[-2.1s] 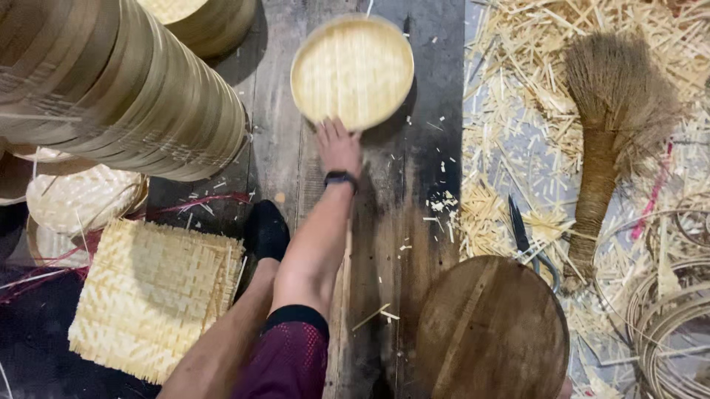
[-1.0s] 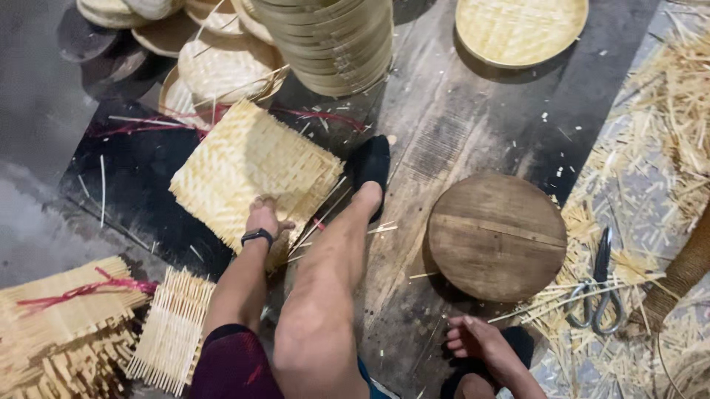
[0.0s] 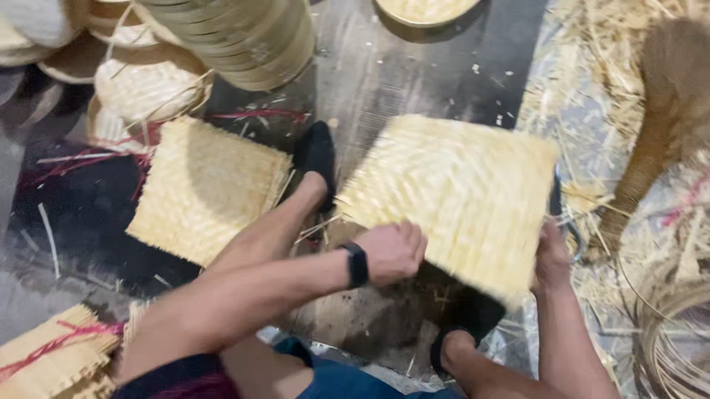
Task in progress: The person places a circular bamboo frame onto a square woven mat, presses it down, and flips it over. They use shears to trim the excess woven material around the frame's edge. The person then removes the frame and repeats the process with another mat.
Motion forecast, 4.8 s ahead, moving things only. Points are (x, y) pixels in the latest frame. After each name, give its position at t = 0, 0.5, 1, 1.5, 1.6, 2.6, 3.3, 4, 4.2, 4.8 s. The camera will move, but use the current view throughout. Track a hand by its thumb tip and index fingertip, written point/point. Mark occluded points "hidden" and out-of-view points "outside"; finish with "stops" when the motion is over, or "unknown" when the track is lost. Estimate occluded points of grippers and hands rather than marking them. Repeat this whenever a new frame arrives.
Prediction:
square woven bamboo mat: (449, 202) (450, 201) (455, 192) (484, 192) (458, 189) stops
circular bamboo hoop: hidden hidden hidden hidden hidden outside (534, 201) (509, 150) (516, 208) (540, 237)
left hand: (407, 255)/(408, 239) (390, 190)/(376, 181) (391, 187)/(380, 182) (424, 222)/(426, 217) (392, 194)/(390, 193) (445, 164)/(431, 122) (423, 132)/(430, 155) (403, 142)/(414, 159) (446, 160)/(454, 176) (460, 166)/(458, 193)
right hand: (541, 227)/(512, 218) (498, 214)/(511, 209) (437, 224)/(450, 195) (438, 234)/(449, 206) (437, 229)/(450, 199) (708, 271)/outside (676, 152)/(638, 151) (602, 164)/(613, 152) (535, 158)/(576, 139) (537, 158)/(576, 187)

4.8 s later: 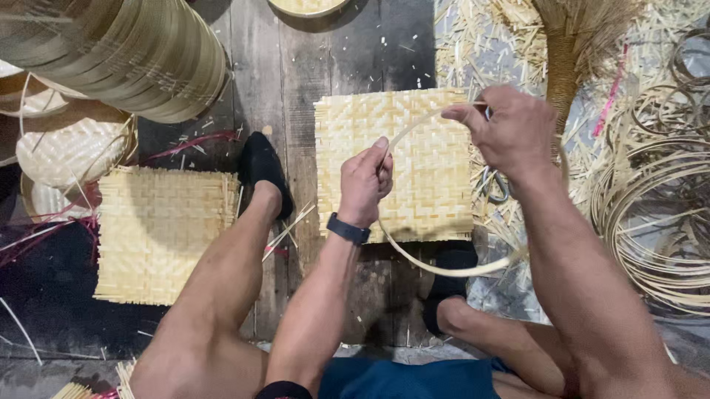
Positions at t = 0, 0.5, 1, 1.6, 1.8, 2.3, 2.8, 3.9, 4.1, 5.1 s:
circular bamboo hoop: (470, 186) (479, 188) (473, 173) (420, 115) (410, 136) (407, 165) (406, 141) (389, 159) (390, 162) (388, 167)
left hand: (378, 140)/(384, 166) (389, 147)/(397, 171) (380, 150)/(387, 174) (313, 139)/(329, 159) (308, 139)/(320, 156) (311, 141)/(317, 162) (301, 150)/(316, 168) (325, 174)/(318, 172) (326, 173)/(318, 172) (327, 181)/(322, 183)
right hand: (445, 111)/(489, 129) (479, 97)/(500, 132) (514, 84)/(531, 126) (529, 110)/(499, 109) (513, 120)/(487, 118) (494, 113)/(486, 137) (511, 120)/(494, 138) (450, 159)/(458, 154) (451, 158)/(459, 155) (449, 164)/(453, 162)

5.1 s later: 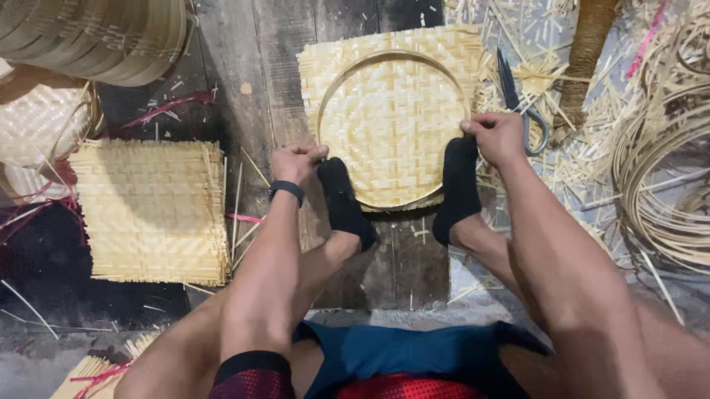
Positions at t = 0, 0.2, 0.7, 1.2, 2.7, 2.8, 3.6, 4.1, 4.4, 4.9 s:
round wooden mold: hidden hidden hidden hidden hidden hidden hidden (400, 122) (392, 146) (394, 147)
square woven bamboo mat: (392, 122) (392, 122) (398, 126) (397, 135) (385, 141) (387, 133) (389, 132) (401, 123) (394, 148) (392, 154)
circular bamboo hoop: (393, 130) (392, 124) (400, 126) (397, 124) (388, 134) (389, 128) (390, 135) (400, 123) (392, 148) (393, 149)
left hand: (325, 148)/(319, 150) (333, 102)/(314, 88) (382, 47)/(382, 40) (388, 39)/(375, 64) (332, 74)/(331, 91) (318, 80)/(321, 84) (308, 113)/(321, 128) (284, 97)/(314, 95) (329, 126)/(310, 130) (371, 164)/(358, 120)
right hand: (462, 123)/(467, 120) (389, 176)/(405, 121) (368, 189)/(367, 151) (405, 43)/(408, 52) (445, 62)/(441, 83) (458, 62)/(457, 76) (460, 121)/(466, 122) (504, 84)/(473, 99) (455, 118)/(468, 107) (414, 143)/(407, 102)

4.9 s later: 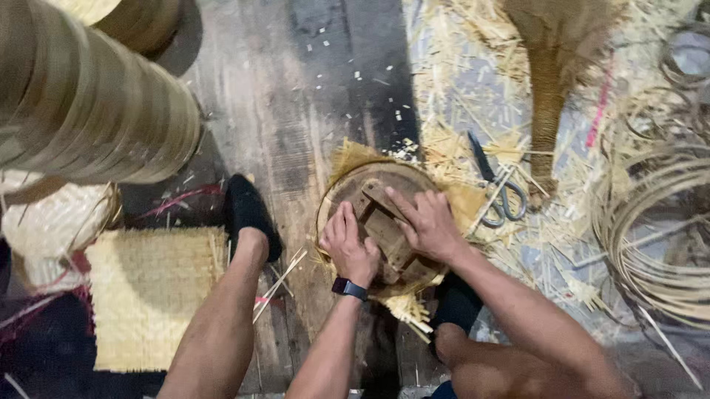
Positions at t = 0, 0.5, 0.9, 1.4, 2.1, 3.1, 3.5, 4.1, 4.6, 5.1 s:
round wooden mold: (383, 227) (382, 233) (371, 210) (375, 210) (382, 212) (379, 214) (378, 212) (379, 216) stops
square woven bamboo mat: (385, 228) (385, 233) (373, 212) (377, 210) (382, 213) (379, 214) (378, 212) (379, 216) stops
circular bamboo hoop: (382, 228) (382, 234) (371, 210) (375, 210) (382, 212) (379, 214) (378, 212) (379, 216) stops
metal shears: (491, 182) (485, 182) (498, 202) (452, 205) (448, 195) (457, 206) (456, 195) (461, 195) (454, 187) (440, 186)
left hand: (364, 242)/(347, 205) (412, 211)/(357, 199) (412, 216)/(385, 182) (413, 228)/(392, 185) (408, 244)/(408, 196) (430, 217)/(385, 195) (427, 229)/(391, 197) (420, 250)/(400, 207) (408, 260)/(402, 216) (419, 208)/(366, 191)
right hand: (401, 223)/(390, 189) (488, 213)/(507, 193) (488, 229)/(495, 229) (461, 220)/(477, 221) (451, 201)/(471, 198) (468, 227)/(478, 217) (470, 214)/(479, 203) (482, 200)/(489, 195) (460, 197)/(482, 181) (448, 199)/(470, 182)

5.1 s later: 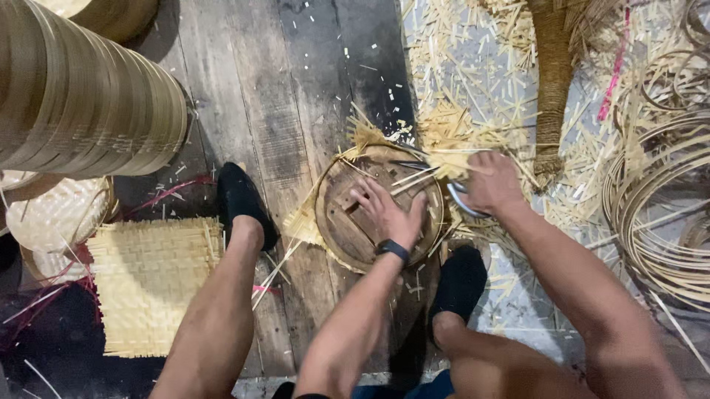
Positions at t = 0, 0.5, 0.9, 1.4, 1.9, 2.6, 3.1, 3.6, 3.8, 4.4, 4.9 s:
metal shears: (444, 173) (440, 169) (450, 170) (434, 170) (429, 170) (458, 180) (454, 177) (441, 172) (445, 171) (470, 165) (518, 215)
left hand: (421, 197)/(365, 179) (420, 214)/(376, 176) (416, 233)/(387, 181) (402, 246)/(396, 190) (416, 204)/(366, 185) (418, 238)/(384, 194) (408, 250)/(393, 199) (384, 239)/(396, 207) (376, 241)/(392, 211) (367, 247)/(390, 226) (362, 262)/(388, 226)
right hand: (452, 186)/(477, 167) (450, 178)/(474, 162) (453, 182)/(472, 169) (443, 182)/(468, 168) (442, 184)/(465, 187) (474, 197)/(484, 176) (472, 191)/(487, 181) (450, 186)/(472, 164) (459, 185)/(468, 172) (476, 178)/(486, 173) (518, 225)/(527, 225)

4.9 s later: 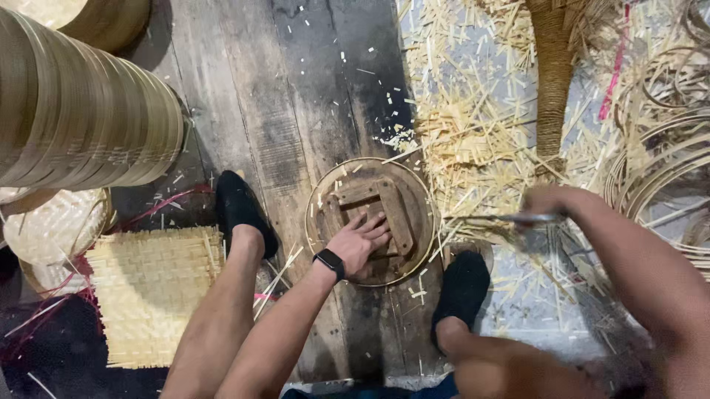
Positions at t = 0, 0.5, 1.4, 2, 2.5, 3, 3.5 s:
round wooden mold: (371, 222) (369, 225) (369, 225) (370, 223) (375, 216) (377, 195) (374, 202)
square woven bamboo mat: (371, 222) (369, 225) (369, 225) (370, 223) (375, 216) (377, 195) (374, 202)
circular bamboo hoop: (371, 222) (365, 225) (372, 225) (371, 223) (377, 214) (379, 193) (375, 198)
metal shears: (516, 218) (483, 123) (482, 160) stops
left hand: (362, 270)/(386, 233) (375, 225)/(376, 214) (393, 162)/(379, 160) (324, 185)/(321, 188) (324, 236)/(326, 243) (363, 248)/(361, 252) (338, 234)/(334, 233)
right hand: (516, 228)/(526, 227) (482, 143)/(508, 153) (429, 201)/(435, 203) (432, 225)/(439, 223) (439, 221)/(443, 216) (440, 213)/(444, 216) (414, 213)/(428, 190)

